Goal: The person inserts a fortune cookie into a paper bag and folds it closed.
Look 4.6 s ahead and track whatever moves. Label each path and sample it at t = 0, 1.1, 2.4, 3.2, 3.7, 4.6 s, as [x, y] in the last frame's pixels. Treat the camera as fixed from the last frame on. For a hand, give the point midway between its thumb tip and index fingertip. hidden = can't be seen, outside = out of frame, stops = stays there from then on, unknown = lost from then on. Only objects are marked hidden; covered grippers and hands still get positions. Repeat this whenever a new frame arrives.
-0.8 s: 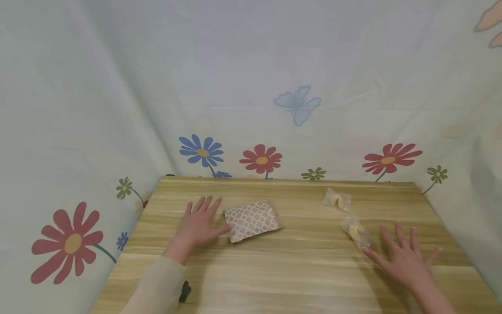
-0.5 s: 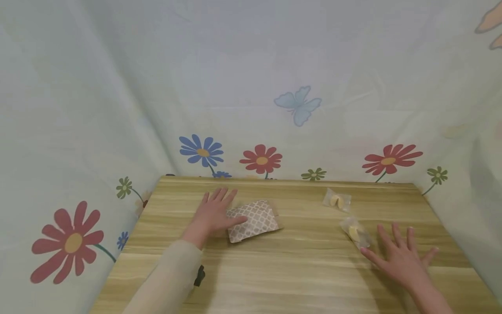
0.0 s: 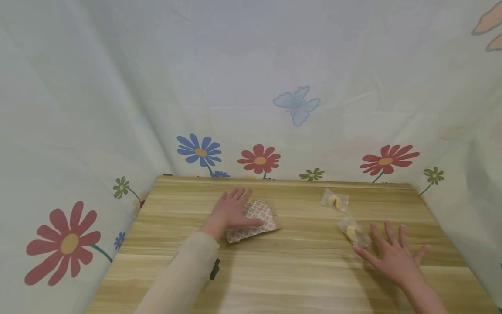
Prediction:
left hand: [252, 204] [255, 217] [258, 219] stops
right hand: [356, 233] [353, 234] [356, 216] [347, 221] [341, 226] [340, 228]

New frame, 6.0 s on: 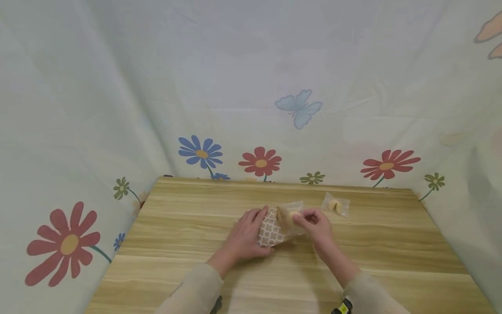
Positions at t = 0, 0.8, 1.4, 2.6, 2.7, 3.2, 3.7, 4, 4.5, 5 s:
fortune cookie in clear wrapper: [293, 218] [288, 224] [286, 223] [284, 223] [284, 223] hidden hidden hidden hidden hidden
right hand: [292, 215] [290, 220] [287, 220] [284, 220] [282, 221] [280, 222] [282, 224] [283, 229] [285, 226] [294, 218]

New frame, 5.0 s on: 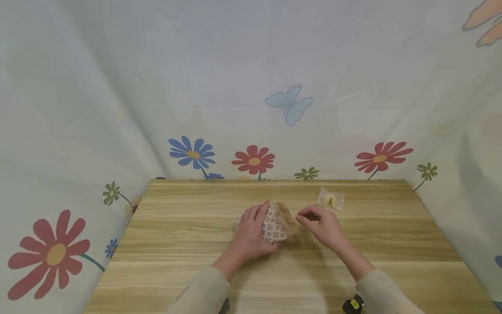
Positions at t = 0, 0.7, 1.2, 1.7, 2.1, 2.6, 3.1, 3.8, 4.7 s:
patterned brown paper bag: [268, 224] [274, 224] [277, 224] [279, 224] [278, 227] [275, 228] stops
right hand: [290, 216] [289, 214] [289, 214] [292, 219] [298, 223] [324, 194] [327, 188] [325, 194] [324, 205]

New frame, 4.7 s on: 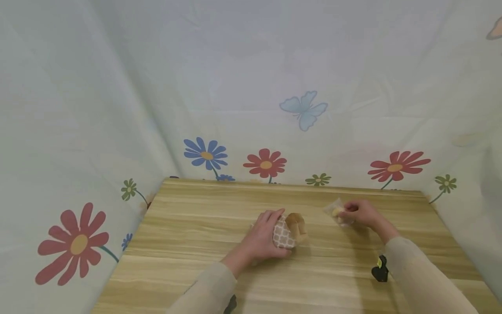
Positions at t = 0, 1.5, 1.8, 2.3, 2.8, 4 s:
fortune cookie in clear wrapper: [338, 212] [311, 211] [303, 215] [302, 217] [299, 219] [295, 222]
right hand: [334, 212] [308, 213] [302, 215] [301, 218] [299, 219] [296, 222]

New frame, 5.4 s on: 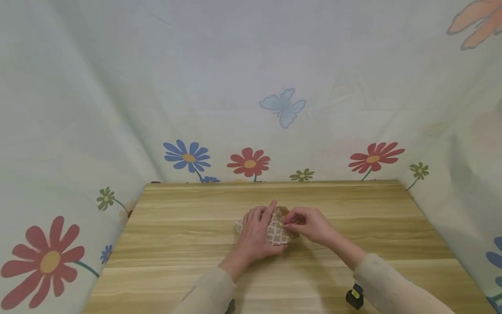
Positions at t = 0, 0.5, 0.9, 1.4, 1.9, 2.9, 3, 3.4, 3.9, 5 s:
patterned brown paper bag: [268, 228] [268, 228] [270, 225] [276, 229] [282, 226] [280, 237] [280, 237] [277, 232] stops
left hand: [276, 221] [276, 222] [273, 218] [269, 209] [265, 208] [267, 218] [267, 218] [262, 214] stops
right hand: [279, 224] [281, 222] [289, 220] [290, 215] [291, 204] [284, 204] [284, 203] [288, 206] [279, 207] [278, 209]

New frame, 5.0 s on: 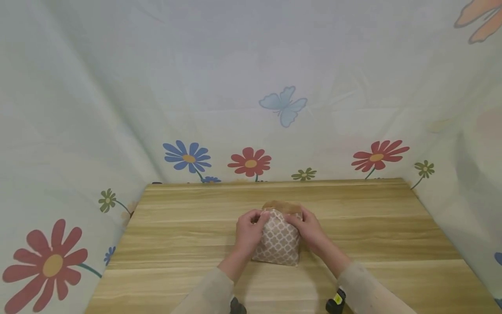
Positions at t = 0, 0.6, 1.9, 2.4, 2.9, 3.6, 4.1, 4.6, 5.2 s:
right hand: [280, 210] [280, 215] [280, 217] [279, 217] [280, 219] [282, 218] [284, 220] [285, 220] [288, 216]

